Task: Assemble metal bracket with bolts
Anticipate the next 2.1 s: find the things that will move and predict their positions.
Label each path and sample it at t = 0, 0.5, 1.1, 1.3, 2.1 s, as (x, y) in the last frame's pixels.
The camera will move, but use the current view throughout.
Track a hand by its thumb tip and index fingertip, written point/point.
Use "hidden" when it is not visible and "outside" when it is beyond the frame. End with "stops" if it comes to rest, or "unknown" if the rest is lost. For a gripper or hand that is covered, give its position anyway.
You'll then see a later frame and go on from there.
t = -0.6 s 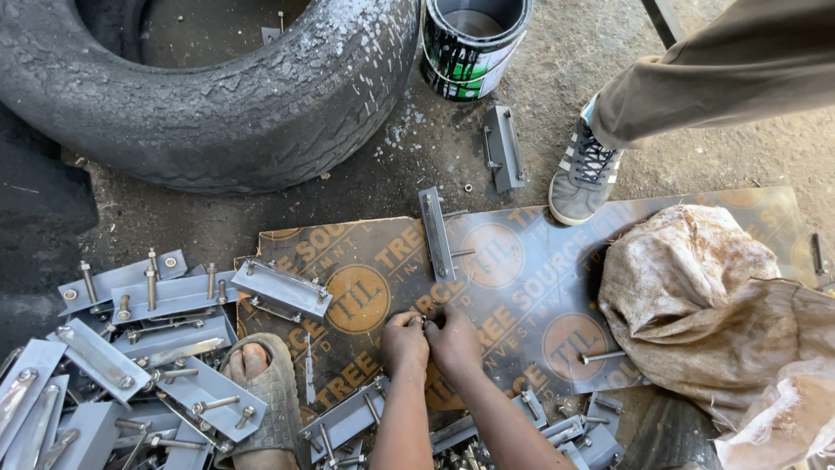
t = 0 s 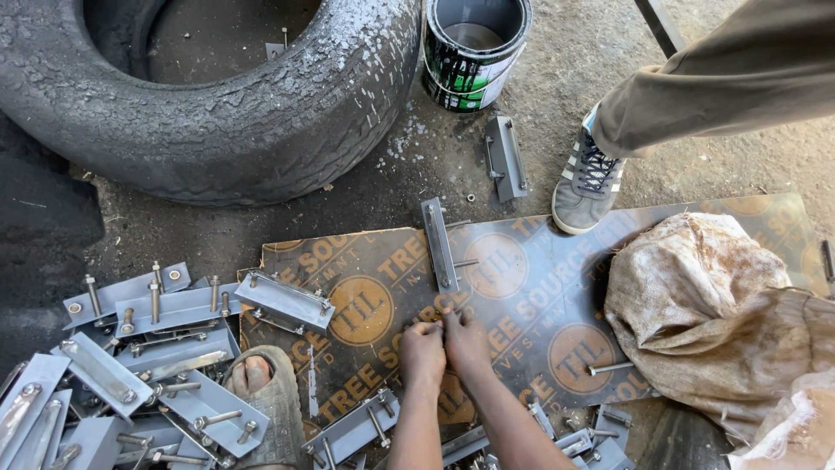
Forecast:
grey metal bracket with bolts: (440, 245) (440, 245) (386, 268) (340, 363) (423, 433)
left hand: (438, 323)/(444, 325) (436, 299)/(446, 306) (420, 266)/(400, 283) (277, 370)/(365, 390) (318, 441)/outside
right hand: (445, 308)/(441, 321) (479, 261)/(476, 271) (421, 337)/(425, 335) (577, 424)/(558, 420) outside

